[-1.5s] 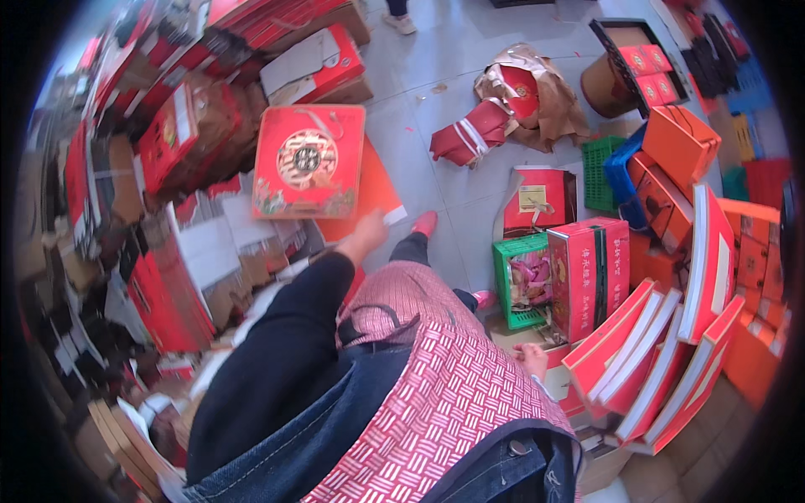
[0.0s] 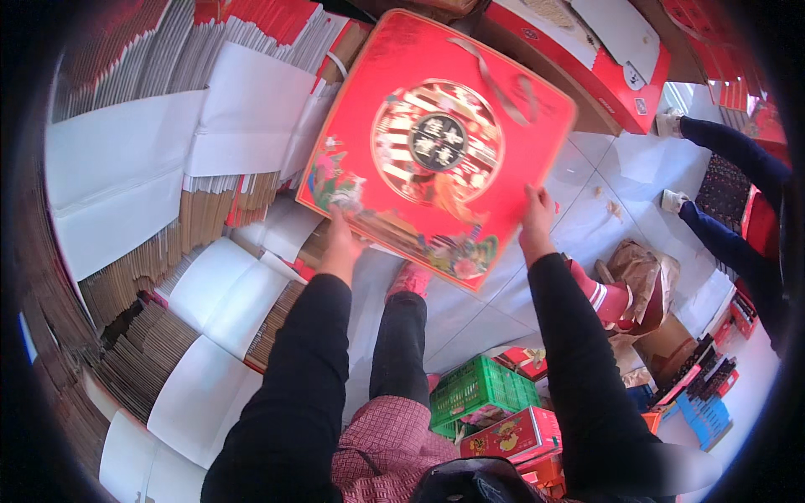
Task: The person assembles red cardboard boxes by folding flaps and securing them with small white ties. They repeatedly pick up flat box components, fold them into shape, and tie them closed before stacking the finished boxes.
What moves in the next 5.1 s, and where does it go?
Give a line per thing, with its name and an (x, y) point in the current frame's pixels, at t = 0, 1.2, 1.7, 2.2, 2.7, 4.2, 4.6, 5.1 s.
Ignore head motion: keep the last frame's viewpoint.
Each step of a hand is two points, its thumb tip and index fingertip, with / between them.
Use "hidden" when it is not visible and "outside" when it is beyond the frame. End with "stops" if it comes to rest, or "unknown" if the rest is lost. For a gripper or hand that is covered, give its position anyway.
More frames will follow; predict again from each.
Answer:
red gift box sleeve with round emblem: (438, 145) outside stops
red gift box sleeve with round emblem: outside outside outside outside outside outside (531, 498) (528, 499)
left hand: (335, 199)/(356, 203) (482, 488)/(481, 481) (470, 500)/(469, 492) outside outside outside outside outside
right hand: (529, 184)/(526, 183) outside outside outside outside (451, 502)/(452, 501) outside outside

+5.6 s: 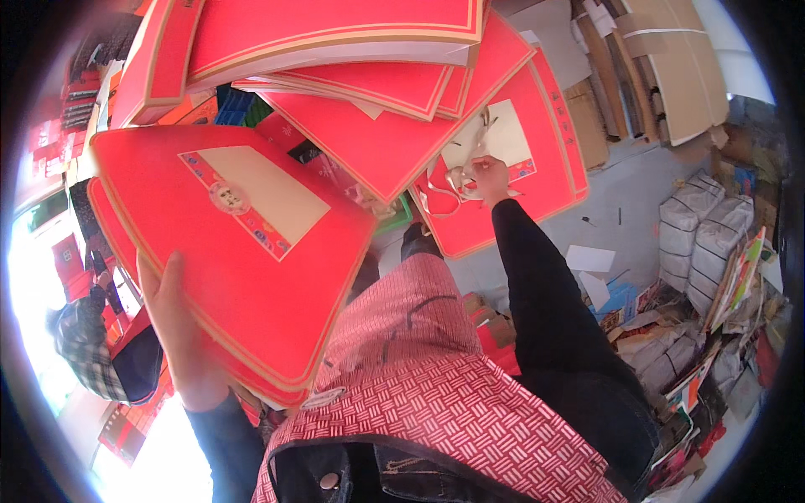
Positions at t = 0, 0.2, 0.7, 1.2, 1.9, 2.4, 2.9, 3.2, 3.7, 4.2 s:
red gift box sleeve with round emblem: (233, 245) (247, 238) (230, 241) (222, 286) (226, 298) (225, 302) (220, 308) (224, 307) (234, 300) (227, 289)
bunch of beige ribbon handles: (459, 176) (470, 162) (453, 188) stops
beige ribbon handle: hidden hidden (505, 158) (253, 238) (215, 277) (214, 276) (206, 285) (202, 293) (200, 289) (223, 272)
left hand: (175, 254)/(160, 225) (171, 259)/(156, 232) (194, 249)/(166, 221) (184, 275)/(174, 256) (197, 282)/(201, 275) (197, 292)/(190, 277) (195, 295)/(187, 282) (206, 299)/(199, 282) (198, 273)/(203, 269) (199, 276)/(207, 271)
right hand: (473, 161)/(472, 162) (444, 148)/(451, 153) (499, 148)/(494, 143) (197, 274)/(215, 266) (206, 285)/(217, 281) (206, 281)/(209, 278) (202, 288)/(200, 284) (205, 291)/(200, 288) (196, 292)/(204, 281) (194, 265)/(225, 264)

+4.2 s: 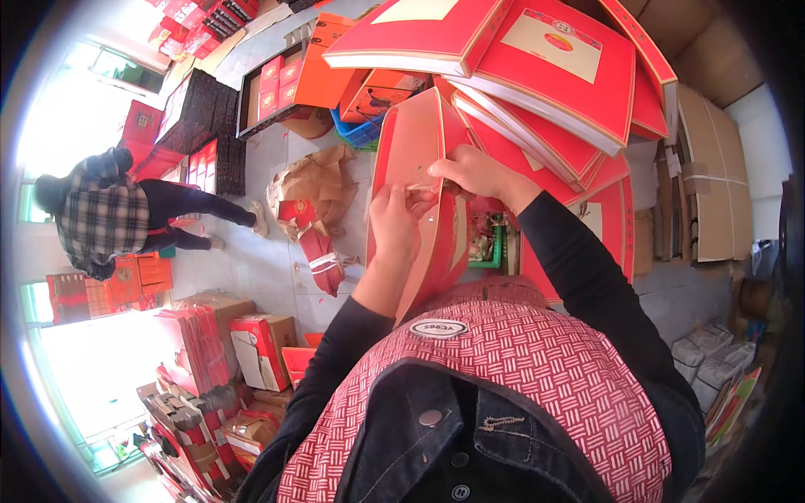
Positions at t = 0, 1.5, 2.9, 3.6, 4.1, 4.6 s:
red gift box sleeve with round emblem: (425, 201) (396, 199) (399, 194) (398, 201) (397, 191) (416, 181)
beige ribbon handle: (434, 187) (418, 173) (426, 169) (430, 227) hidden hidden
left hand: (399, 181)/(408, 182) (378, 246)/(375, 239) (403, 249)/(397, 251) (403, 260)/(399, 257) (415, 236)/(421, 233) (426, 241)/(420, 243)
right hand: (433, 164)/(444, 183) (451, 210)/(450, 208) (412, 240)/(417, 234) (418, 237)/(415, 236) (405, 224)/(416, 234) (422, 231)/(423, 224)

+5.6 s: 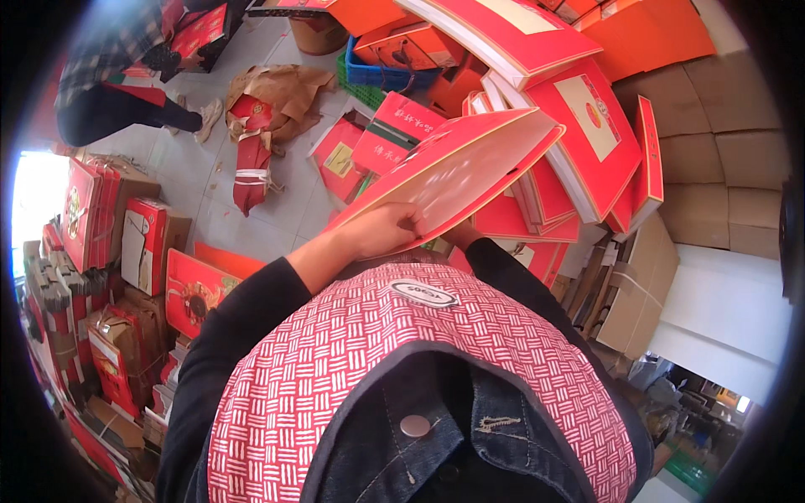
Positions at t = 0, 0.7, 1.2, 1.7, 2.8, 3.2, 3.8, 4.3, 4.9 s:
red gift box sleeve with round emblem: (453, 174) (416, 120) (465, 149) (430, 141) (371, 135) (410, 122) (415, 142) (417, 139) (431, 122)
beige ribbon handle: (425, 224) (432, 134) hidden hidden hidden hidden hidden hidden hidden
beige ribbon handle: hidden hidden hidden hidden (510, 212) (452, 134) (487, 132) (466, 133) hidden
left hand: (417, 234)/(422, 232) (365, 145)/(371, 139) (438, 160)/(459, 139) (406, 145)/(400, 139) (389, 112)/(406, 84) (442, 95)/(438, 81) (452, 109)/(460, 107) (444, 112)/(457, 109) (462, 141)/(466, 125)
right hand: (427, 210)/(425, 199) (445, 222)/(452, 197) (488, 283)/(486, 284) (515, 238)/(515, 240) (527, 185)/(514, 188) (456, 136)/(447, 142) (480, 125)/(477, 125) (466, 120)/(463, 123) (481, 133)/(477, 139)

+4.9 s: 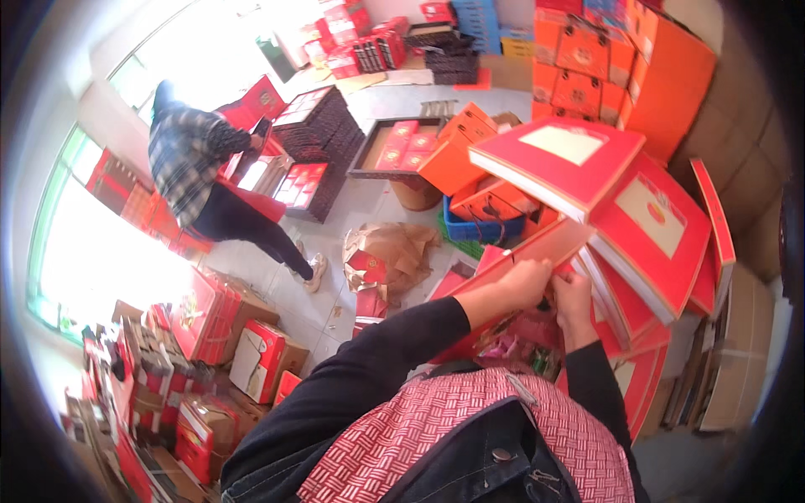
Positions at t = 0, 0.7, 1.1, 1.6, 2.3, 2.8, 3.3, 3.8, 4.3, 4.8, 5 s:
red gift box sleeve with round emblem: (509, 279) (527, 280) (531, 276) (528, 293) (532, 317) (517, 326) (526, 305) (494, 296) (484, 293) (478, 300) (479, 299)
beige ribbon handle: hidden hidden hidden hidden hidden (548, 329) (554, 302) (562, 298) (600, 286) (518, 284) (515, 287)
left hand: (536, 289)/(538, 275) (542, 274)/(539, 273) (552, 279)/(550, 285) (558, 291)/(557, 289) (549, 320)/(552, 316) (550, 317)/(553, 321) (532, 314)/(528, 317) (494, 284)/(488, 278) (481, 279)/(474, 274) (460, 321)/(463, 320) (460, 323)/(460, 322)
right hand: (551, 277)/(549, 283) (553, 281)/(555, 283) (560, 284)/(556, 293) (567, 302)/(564, 301) (555, 335)/(554, 331) (555, 332)/(554, 331) (554, 305)/(558, 299) (582, 325)/(580, 331) (686, 336)/(683, 337) (511, 324)/(509, 319) (487, 328)/(486, 329)

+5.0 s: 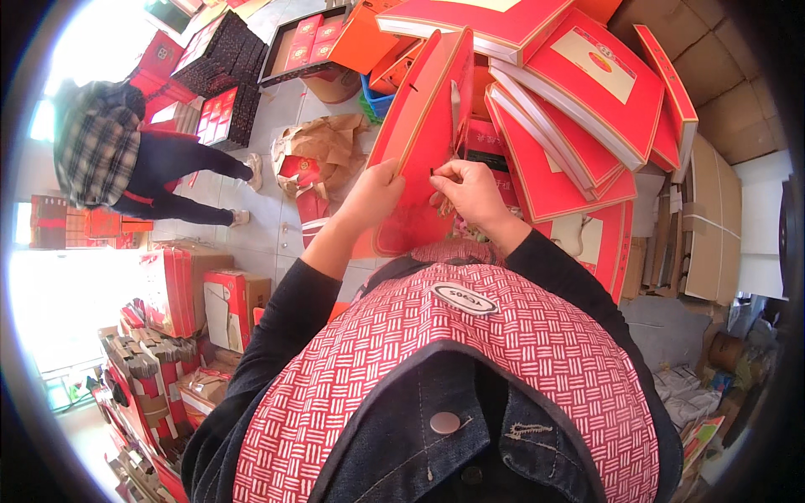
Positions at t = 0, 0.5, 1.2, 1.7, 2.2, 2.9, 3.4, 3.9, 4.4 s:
red gift box sleeve with round emblem: (418, 148) (429, 141) (417, 132) (419, 133) (433, 140) (422, 143) (429, 138) (445, 133) (451, 146)
beige ribbon handle: (455, 126) (465, 122) (458, 121) (445, 172) (473, 127) (460, 125) (466, 131) (456, 169) (439, 187)
left hand: (401, 179)/(401, 179) (408, 179)/(403, 180) (428, 190)/(425, 169) (425, 195)/(426, 175) (413, 187)/(412, 175) (417, 191)/(419, 175) (413, 174)/(422, 173) (446, 172)/(450, 177) (437, 188)/(439, 189)
right hand: (433, 178)/(433, 180) (430, 170)/(430, 172) (439, 171)/(442, 174) (436, 171)/(441, 170) (438, 176)/(437, 174) (435, 179)/(438, 175) (437, 178)/(435, 177) (451, 171)/(452, 169) (460, 174)/(447, 177)

